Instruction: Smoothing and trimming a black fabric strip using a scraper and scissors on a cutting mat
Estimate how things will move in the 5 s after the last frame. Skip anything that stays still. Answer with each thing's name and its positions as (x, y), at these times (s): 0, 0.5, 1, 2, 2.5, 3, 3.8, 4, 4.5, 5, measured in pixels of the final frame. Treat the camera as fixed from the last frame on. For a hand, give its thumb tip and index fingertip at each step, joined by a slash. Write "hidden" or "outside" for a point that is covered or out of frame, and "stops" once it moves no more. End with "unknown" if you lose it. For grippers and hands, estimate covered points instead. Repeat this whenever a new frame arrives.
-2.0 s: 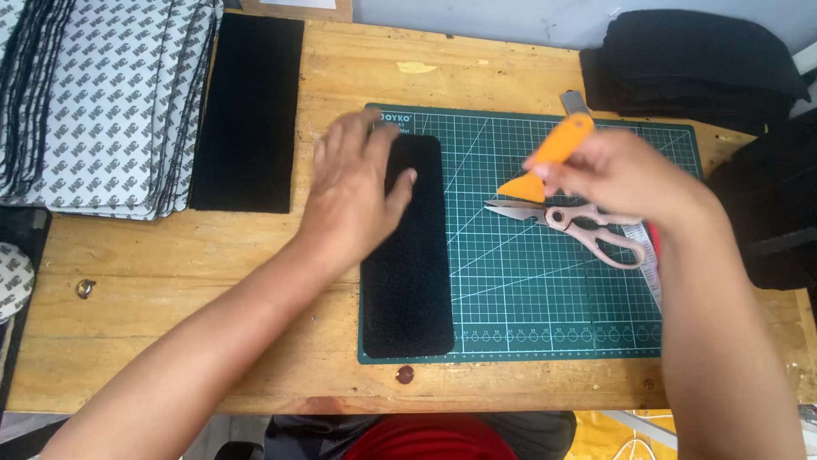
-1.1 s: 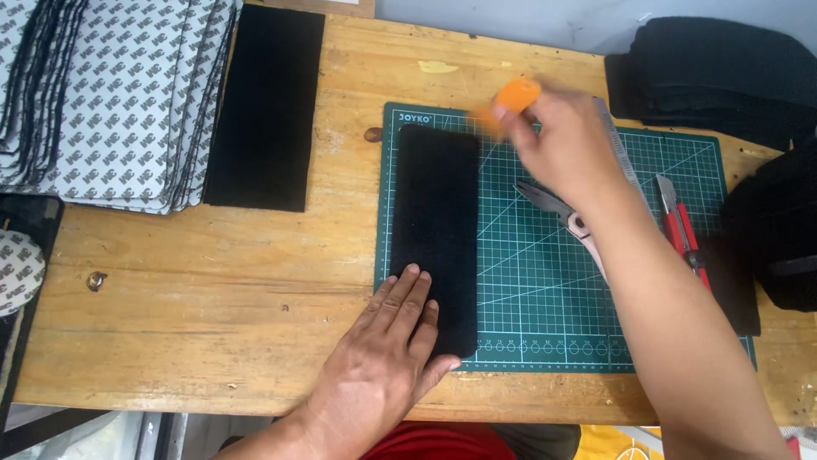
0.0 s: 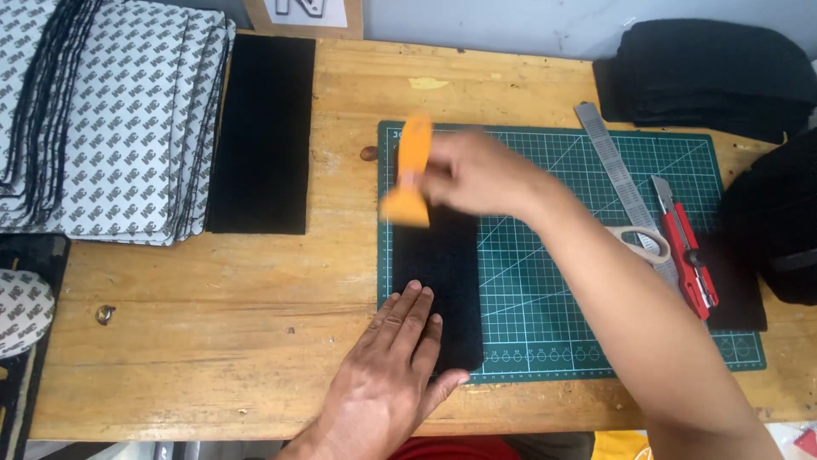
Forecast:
orange plastic scraper: (410, 174) (457, 110) (361, 194) (342, 179) (339, 88) (392, 28) (424, 168) (456, 135) (438, 148) (457, 218)
right hand: (410, 183)/(397, 182) (450, 115)/(449, 119) (354, 211)/(353, 219) (338, 194)/(338, 205) (331, 93)/(330, 111) (381, 34)/(386, 41) (417, 189)/(413, 187) (451, 145)/(451, 138) (434, 165)/(424, 164) (456, 231)/(455, 238)

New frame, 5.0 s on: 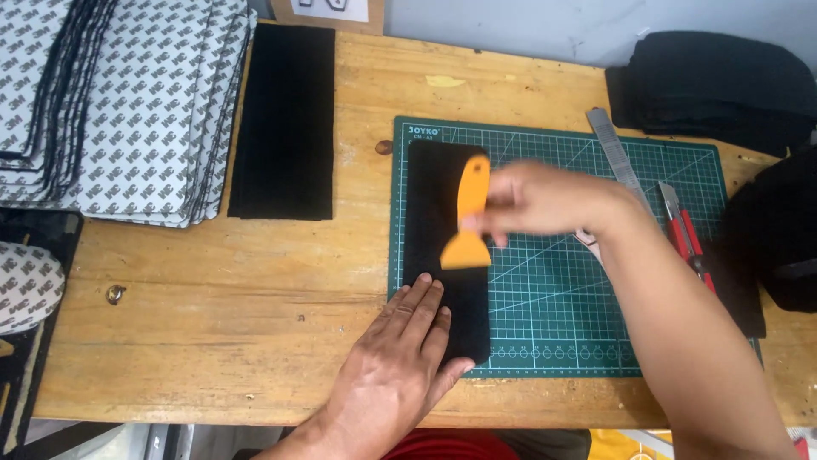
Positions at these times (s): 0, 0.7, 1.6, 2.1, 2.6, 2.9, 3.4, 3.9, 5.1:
orange plastic scraper: (470, 213) (449, 156) (494, 95) (463, 140) (520, 170) (469, 300) (470, 205) (440, 177) (548, 101)
left hand: (477, 362)/(446, 309) (477, 361)/(446, 308) (477, 363)/(447, 310) (478, 366)/(449, 312) (478, 376)/(449, 310) (474, 377)/(450, 304) (476, 372)/(445, 311) (475, 372)/(446, 314) (444, 311)/(441, 283)
right hand: (468, 226)/(466, 234) (440, 174)/(437, 181) (493, 93)/(499, 87) (456, 157)/(445, 157) (513, 172)/(503, 160) (490, 306)/(457, 280) (488, 216)/(464, 187) (451, 172)/(429, 159) (539, 108)/(533, 102)

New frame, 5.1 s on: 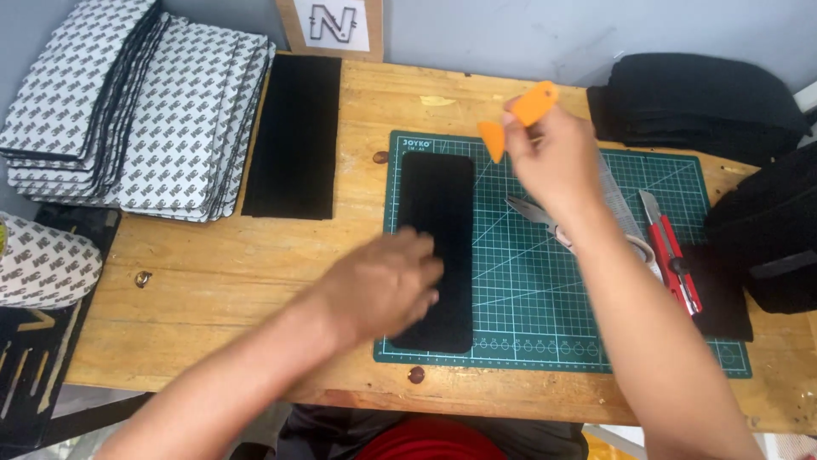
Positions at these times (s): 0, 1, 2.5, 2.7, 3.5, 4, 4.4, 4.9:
orange plastic scraper: (518, 116) (575, 147) (555, 155) (538, 166) (490, 113) (444, 122) (469, 110) (474, 177)
black fabric strip with rounded corners: (435, 249) (408, 186) (447, 257) (436, 243) (439, 236) stops
left hand: (428, 304)/(428, 280) (370, 146)/(353, 99) (450, 382)/(452, 313) (470, 358)/(456, 290) (472, 366)/(447, 300) stops
right hand: (510, 122)/(506, 117) (561, 145)/(562, 138) (543, 155)/(544, 144) (526, 170)/(528, 158) (479, 114)/(484, 120) (433, 127)/(430, 132) (457, 117)/(453, 119) (470, 183)/(465, 188)

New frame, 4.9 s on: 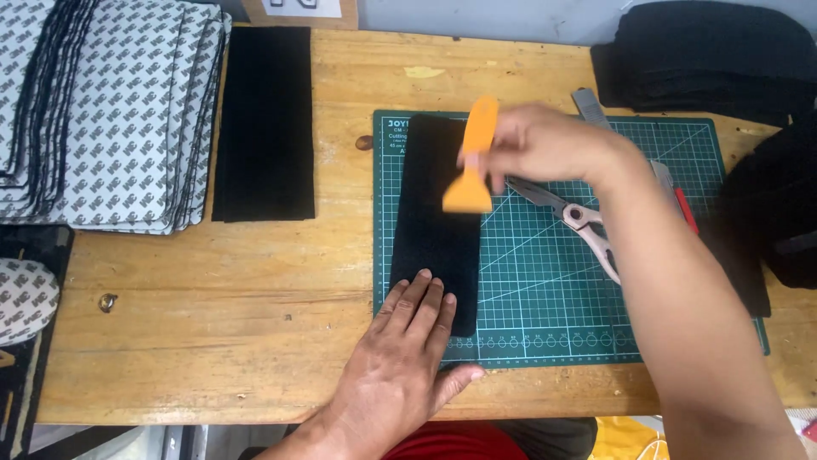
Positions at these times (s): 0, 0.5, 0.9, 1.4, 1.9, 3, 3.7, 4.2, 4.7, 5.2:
orange plastic scraper: (474, 156) (487, 86) (440, 146) (430, 251) (422, 156) (450, 176) (474, 145) (448, 145) (477, 110) (463, 98)
black fabric strip with rounded corners: (438, 225) (438, 224) (435, 227) (433, 207) (436, 229) stops
right hand: (470, 163)/(464, 169) (477, 93)/(478, 87) (452, 153)/(425, 134) (445, 265)/(413, 236) (445, 163)/(409, 148) (482, 178)/(441, 161) (492, 160)/(470, 124) (479, 148)/(437, 128) (462, 120)/(448, 97) (481, 117)/(450, 89)

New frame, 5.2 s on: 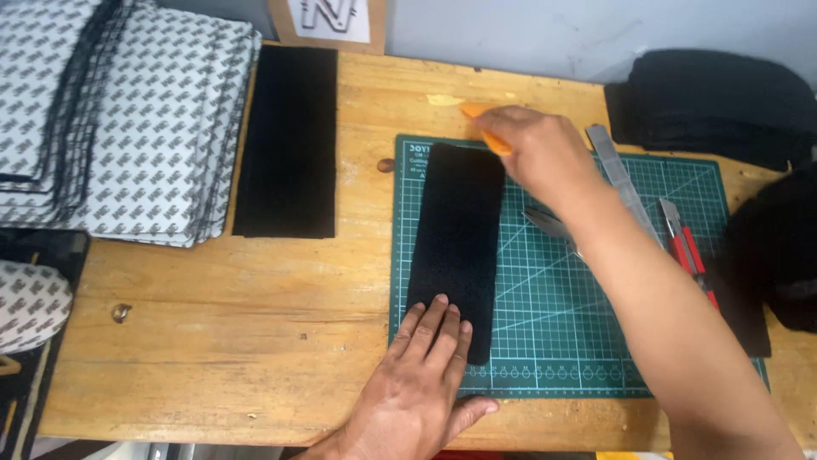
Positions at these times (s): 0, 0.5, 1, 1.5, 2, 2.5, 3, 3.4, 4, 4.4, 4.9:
orange plastic scraper: (485, 128) (486, 103) (444, 89) (506, 128) (538, 136) (547, 105) (564, 108) (529, 90) (447, 83) (477, 154) (528, 134)
right hand: (501, 147)/(473, 119) (508, 121)/(481, 93) (467, 99)/(440, 77) (523, 125)/(517, 139) (537, 143)/(524, 128) (549, 108)/(539, 91) (561, 110)/(551, 94) (542, 103)/(521, 77) (476, 99)/(442, 74) (473, 169)/(456, 170) (510, 131)/(515, 168)

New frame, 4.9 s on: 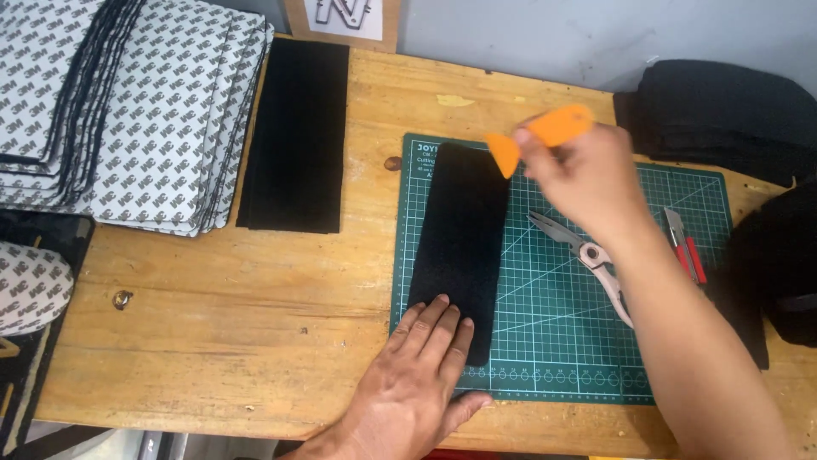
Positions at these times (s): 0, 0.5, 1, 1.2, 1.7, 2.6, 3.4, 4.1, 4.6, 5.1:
orange plastic scraper: (536, 137) (637, 184) (547, 217) (530, 223) (540, 228) (450, 244) (486, 102) (423, 121) (396, 170) (470, 192)
black fabric strip with rounded corners: (460, 252) (471, 272) (461, 297) (476, 298) (454, 274) (449, 263) stops
left hand: (494, 398)/(470, 321) (481, 368)/(479, 341) (421, 363)/(379, 297) (456, 406)/(439, 333) (485, 417)/(455, 347) (506, 416)/(463, 332) (503, 412)/(465, 331) stops
right hand: (519, 133)/(522, 171) (620, 173)/(601, 175) (539, 217)/(522, 213) (522, 222)/(505, 216) (527, 239)/(509, 232) (453, 269)/(442, 271) (473, 122)/(476, 119) (407, 126)/(405, 139) (391, 187)/(379, 188) (464, 184)/(459, 173)

